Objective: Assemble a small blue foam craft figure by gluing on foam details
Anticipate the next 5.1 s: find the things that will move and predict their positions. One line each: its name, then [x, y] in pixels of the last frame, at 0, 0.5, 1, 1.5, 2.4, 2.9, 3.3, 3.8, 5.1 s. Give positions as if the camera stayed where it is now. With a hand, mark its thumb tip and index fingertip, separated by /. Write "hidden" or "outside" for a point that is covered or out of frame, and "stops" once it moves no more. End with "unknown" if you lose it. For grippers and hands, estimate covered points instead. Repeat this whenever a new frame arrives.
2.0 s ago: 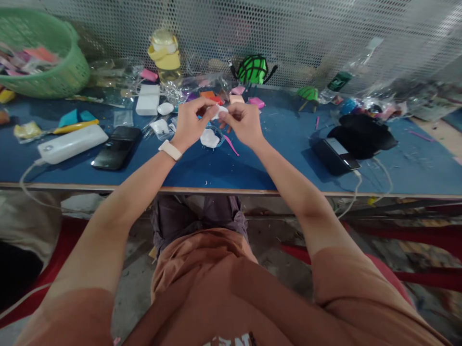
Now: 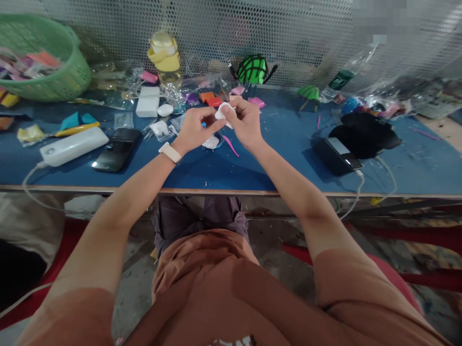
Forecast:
small white foam clay piece: [224, 113] [225, 113] [225, 116] [228, 114] [222, 112] [221, 112] [214, 112] [220, 110] [223, 111]
left hand: [229, 119]/[219, 124] [230, 120]/[216, 126] [231, 122]/[217, 130] [230, 121]/[219, 127] [223, 113]/[216, 120] [224, 115]/[221, 112] [221, 111]/[217, 107] [224, 113]/[223, 102] [219, 119]/[231, 101]
right hand: [222, 105]/[221, 114] [226, 104]/[218, 111] [227, 101]/[223, 108] [225, 104]/[231, 108] [225, 103]/[225, 111] [225, 108]/[224, 105] [218, 113]/[219, 112] [222, 104]/[225, 103] [219, 111]/[220, 106]

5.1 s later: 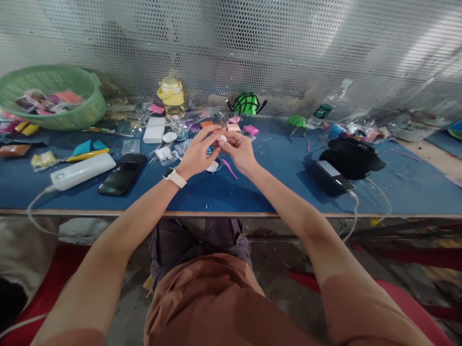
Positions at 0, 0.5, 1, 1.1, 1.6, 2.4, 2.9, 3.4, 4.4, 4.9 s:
left hand: [218, 146]/[228, 131] [218, 137]/[216, 130] [217, 137]/[218, 142] [219, 140]/[219, 138] [216, 141]/[218, 136] [218, 145]/[217, 136] [216, 137]/[213, 146] [222, 142]/[220, 137] [220, 136]/[219, 147] [218, 134]/[218, 147]
right hand: [218, 140]/[218, 135] [221, 136]/[216, 133] [218, 141]/[216, 133] [222, 137]/[218, 133] [217, 140]/[216, 137] [218, 142]/[211, 132] [209, 153]/[210, 136] [219, 142]/[214, 136] stops

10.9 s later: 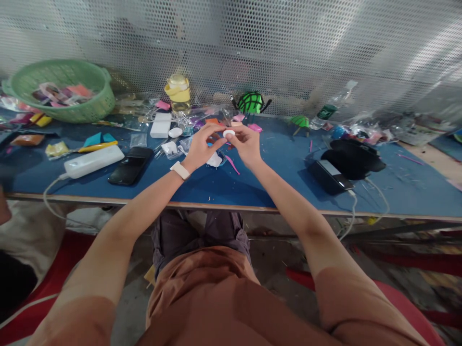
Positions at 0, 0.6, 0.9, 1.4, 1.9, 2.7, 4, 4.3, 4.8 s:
left hand: [228, 139]/[227, 131] [227, 135]/[224, 137] [227, 135]/[224, 139] [225, 132]/[222, 135] [225, 134]/[223, 135] [228, 135]/[221, 141] [223, 130]/[220, 137] [225, 133]/[220, 138] [228, 137]/[222, 141]
right hand: [225, 134]/[224, 131] [227, 132]/[224, 136] [228, 132]/[226, 139] [222, 138]/[224, 143] [223, 136]/[223, 140] [225, 133]/[224, 136] [220, 139]/[224, 142] [220, 139]/[224, 138] [224, 134]/[224, 136]

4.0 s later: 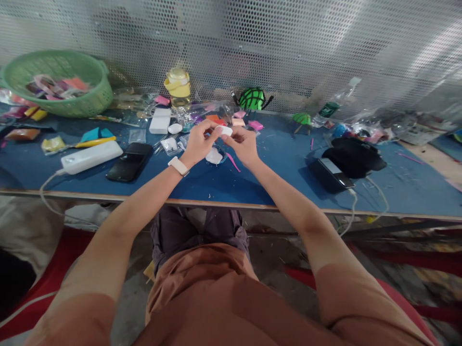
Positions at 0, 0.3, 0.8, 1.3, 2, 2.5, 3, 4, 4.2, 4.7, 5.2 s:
left hand: [225, 126]/[221, 134] [227, 129]/[221, 135] [229, 133]/[223, 137] [230, 134]/[223, 141] [230, 138]/[223, 141] [229, 135]/[221, 140] [226, 131]/[218, 136] [226, 129]/[220, 134] [226, 128]/[219, 134] [225, 127]/[220, 134] [224, 123]/[219, 130]

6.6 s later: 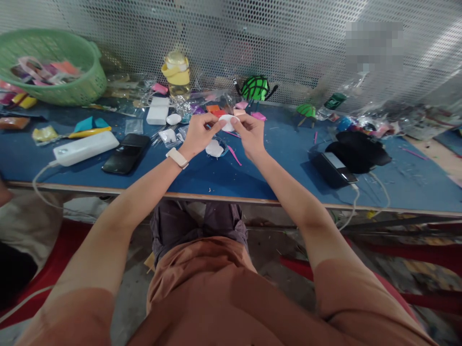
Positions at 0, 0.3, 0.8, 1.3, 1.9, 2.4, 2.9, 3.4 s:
left hand: [230, 120]/[218, 130] [234, 125]/[221, 132] [234, 126]/[224, 130] [233, 124]/[221, 130] [227, 116]/[217, 125] [231, 118]/[218, 126] [231, 121]/[221, 124] [213, 159]/[223, 127]
right hand: [231, 119]/[228, 125] [229, 120]/[226, 125] [231, 118]/[229, 126] [228, 119]/[227, 124] [223, 126]/[224, 127] [225, 123]/[225, 126] [231, 118]/[226, 122] [227, 120]/[226, 121]

